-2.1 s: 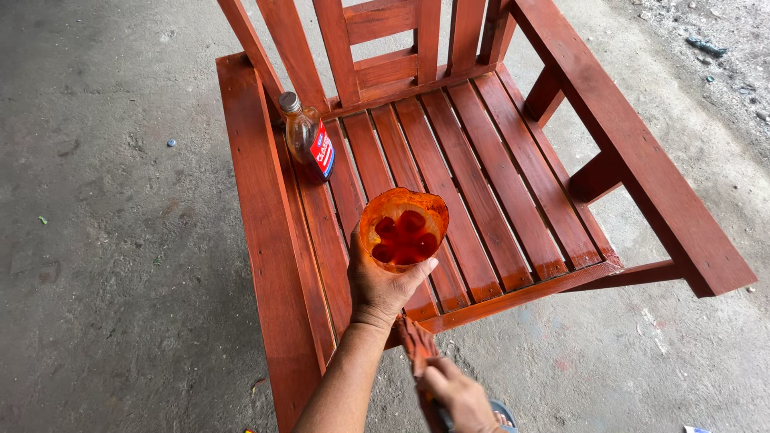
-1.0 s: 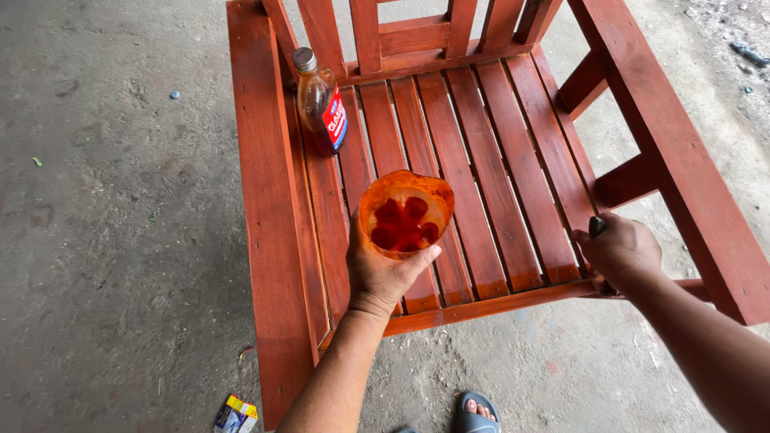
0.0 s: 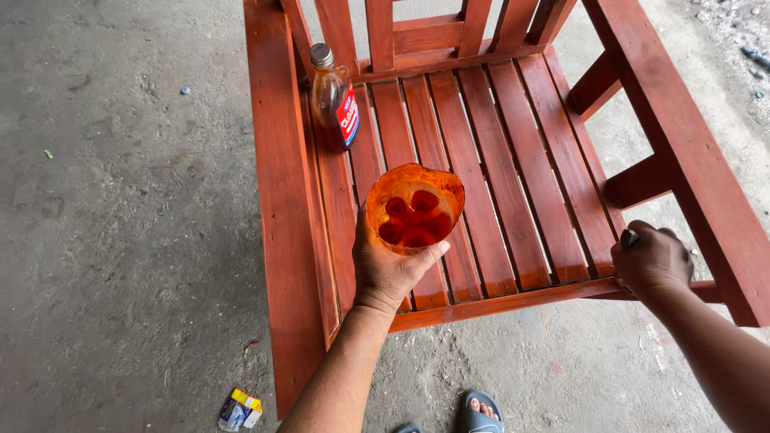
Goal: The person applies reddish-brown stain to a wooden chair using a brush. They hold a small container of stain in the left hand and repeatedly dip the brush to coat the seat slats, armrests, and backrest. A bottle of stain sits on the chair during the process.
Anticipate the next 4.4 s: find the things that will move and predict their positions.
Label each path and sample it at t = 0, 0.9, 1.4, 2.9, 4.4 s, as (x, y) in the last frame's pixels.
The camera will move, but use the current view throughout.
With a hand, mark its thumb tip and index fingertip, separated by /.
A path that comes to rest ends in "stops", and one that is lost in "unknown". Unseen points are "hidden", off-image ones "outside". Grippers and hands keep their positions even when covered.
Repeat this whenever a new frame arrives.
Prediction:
orange cut plastic stain cup: (414, 208) (412, 218) (410, 217) (412, 210) (396, 152)
paintbrush with black handle: (628, 241) (623, 238) (628, 238) (588, 297) (457, 136)
left hand: (444, 245)/(390, 198) (442, 253)/(389, 208) (441, 251)/(389, 204) (443, 247)/(389, 201) (425, 176)/(373, 142)
right hand: (615, 242)/(622, 228) (601, 244)/(622, 224) (596, 234)/(624, 229) (572, 286)/(585, 286) (453, 141)/(450, 135)

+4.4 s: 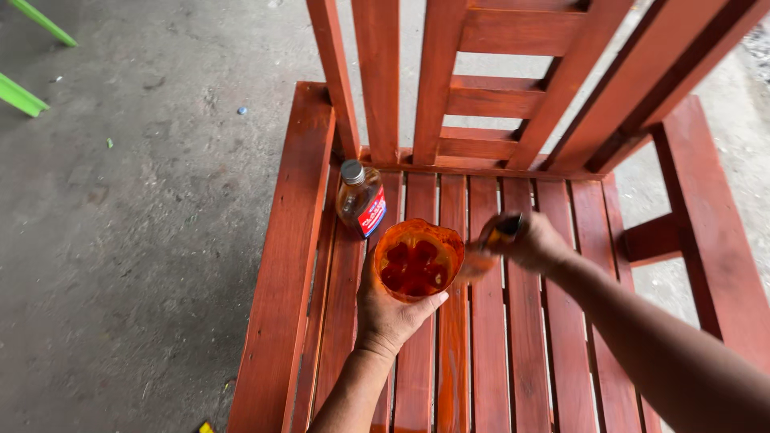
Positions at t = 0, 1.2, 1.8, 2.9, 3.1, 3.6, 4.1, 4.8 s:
orange cut plastic stain cup: (417, 260) (399, 270) (418, 257) (446, 251) (450, 253) (491, 253) (476, 250) (480, 244)
paintbrush with black handle: (490, 244) (521, 239) (538, 228) (571, 195) (573, 212) (596, 410) (591, 243) (607, 321)
left hand: (442, 294)/(396, 243) (429, 300)/(376, 255) (445, 290)/(398, 242) (470, 286)/(425, 236) (475, 287)/(432, 238) (517, 293)/(471, 234) (500, 287)/(457, 231) (504, 284)/(459, 226)
right hand: (485, 248)/(482, 240) (525, 243)/(517, 237) (540, 243)/(540, 239) (558, 203)/(558, 200) (566, 225)/(566, 220) outside/(595, 427) (598, 245)/(591, 239) (602, 322)/(593, 329)

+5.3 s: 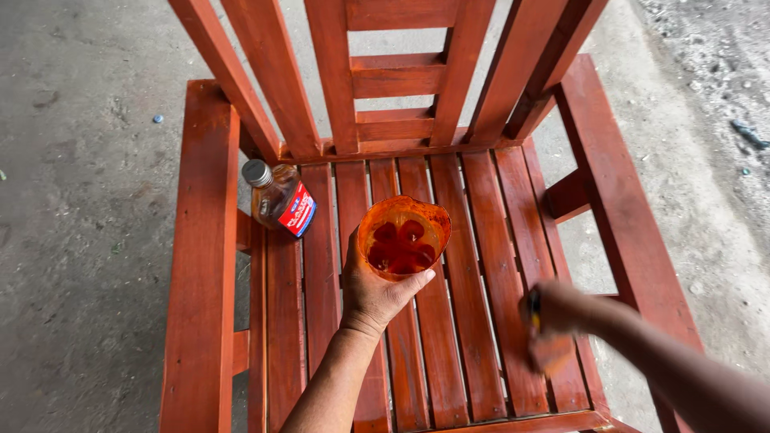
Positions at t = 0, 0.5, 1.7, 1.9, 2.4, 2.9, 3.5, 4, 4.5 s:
orange cut plastic stain cup: (403, 237) (310, 253) (250, 260) (238, 262) (239, 253) (276, 263) (291, 268) (299, 265) (299, 265)
paintbrush with black handle: (540, 327) (477, 191) (389, 332) (381, 213) (371, 193) (361, 184) (362, 180) (367, 180) (372, 180)
left hand: (429, 272)/(382, 221) (368, 283)/(313, 242) (341, 285)/(279, 251) (341, 287)/(278, 253) (348, 281)/(285, 247) (361, 290)/(303, 254) (360, 297)/(296, 258) (333, 304)/(314, 300) (316, 251)/(301, 249)
right hand: (535, 338)/(529, 330) (471, 194)/(476, 191) (400, 335)/(393, 330) (384, 218)/(379, 217) (374, 199)/(371, 196) (370, 201)/(364, 198) (370, 200)/(361, 199) (368, 209)/(359, 203) (376, 206)/(365, 203)

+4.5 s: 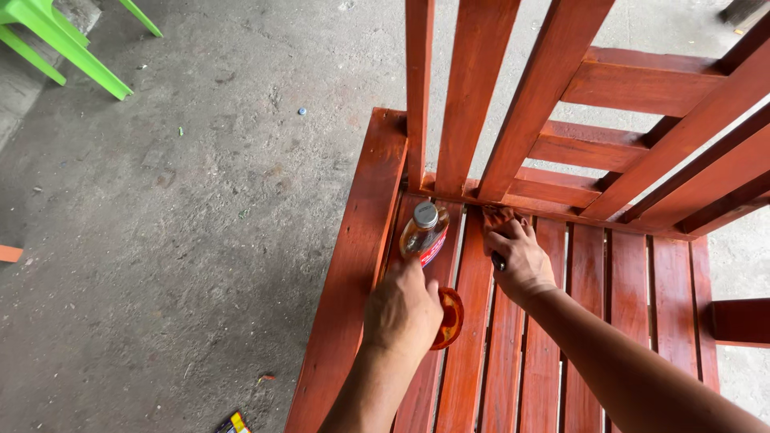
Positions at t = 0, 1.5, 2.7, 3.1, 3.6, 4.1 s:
paintbrush with black handle: (499, 229) (497, 255) (479, 238) (478, 233) (463, 239) (421, 215)
stain bottle with red label: (423, 235) (642, 239) (625, 232) stops
left hand: (433, 289)/(418, 282) (624, 247)/(650, 216) (429, 251)/(419, 232) (426, 256)/(418, 241) (430, 256)/(420, 243) (424, 253)/(419, 246)
right hand: (495, 255)/(485, 249) (481, 321)/(488, 291) (484, 270)/(475, 271) (481, 265)/(471, 263) (464, 245)/(459, 244) (430, 242)/(424, 236)

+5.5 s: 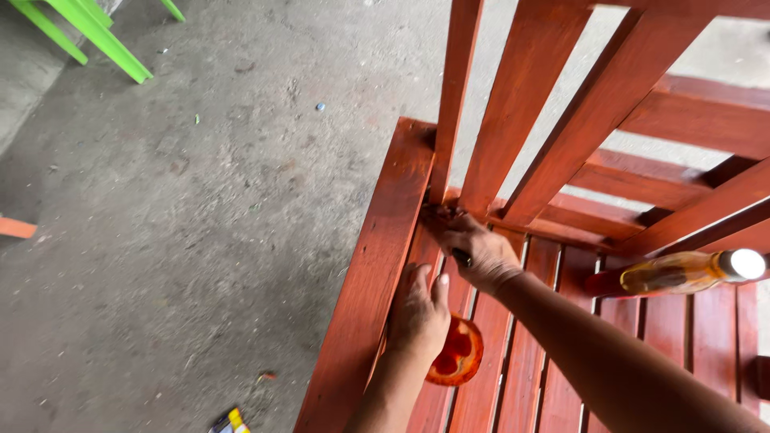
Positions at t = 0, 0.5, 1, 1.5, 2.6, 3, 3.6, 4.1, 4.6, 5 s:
orange cut plastic stain cup: (456, 351) (456, 351) (456, 351) (446, 350) (427, 395) (432, 418) (385, 390) (344, 339) outside outside
paintbrush with black handle: (446, 229) (468, 232) (490, 258) (482, 282) (508, 341) outside (525, 299) (476, 356) (424, 417) outside
left hand: (444, 275)/(429, 264) (416, 279)/(409, 279) (391, 319)/(396, 303) (468, 365)/(407, 303) (405, 323)/(435, 308) (484, 361)/(422, 298) (475, 338)/(401, 275) (455, 308)/(374, 245) (436, 350)/(353, 280) (441, 387)/(360, 315)
right hand: (457, 251)/(446, 249) (478, 252)/(465, 250) (486, 269)/(487, 264) (486, 303)/(488, 297) (481, 331)/(474, 318) outside (499, 310)/(493, 305) (441, 230)/(434, 212) (412, 427)/(406, 429) outside

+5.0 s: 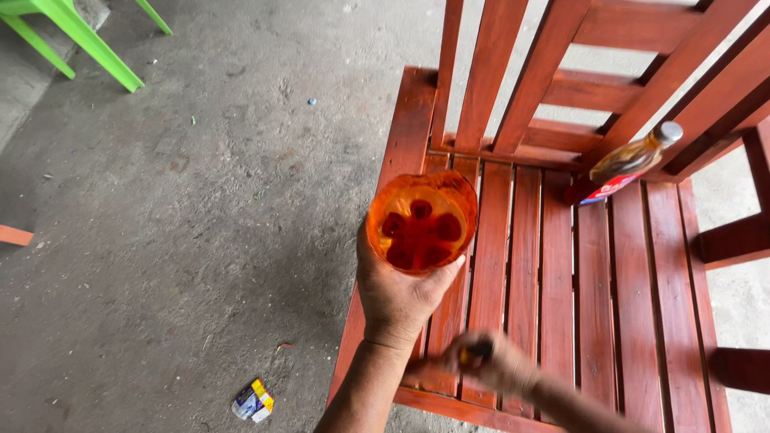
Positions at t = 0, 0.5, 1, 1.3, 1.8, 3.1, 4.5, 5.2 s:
orange cut plastic stain cup: (422, 223) (396, 251) (390, 287) (387, 284) (389, 217) (435, 185) (437, 168) (441, 173)
paintbrush with black handle: (451, 360) (476, 234) (459, 365) (458, 353) (464, 266) (473, 258) (510, 216) (518, 193)
left hand: (463, 252)/(395, 206) (442, 278)/(375, 238) (434, 328)/(363, 278) (429, 329)/(356, 273) (427, 248)/(357, 202) (465, 215)/(403, 166) (469, 192)/(412, 150) (473, 198)/(416, 153)
right hand: (451, 367)/(450, 365) (458, 231)/(458, 238) (463, 377)/(460, 374) (459, 346)/(459, 341) (463, 250)/(466, 246) (449, 255)/(450, 250) (502, 210)/(501, 209) (502, 190)/(504, 186)

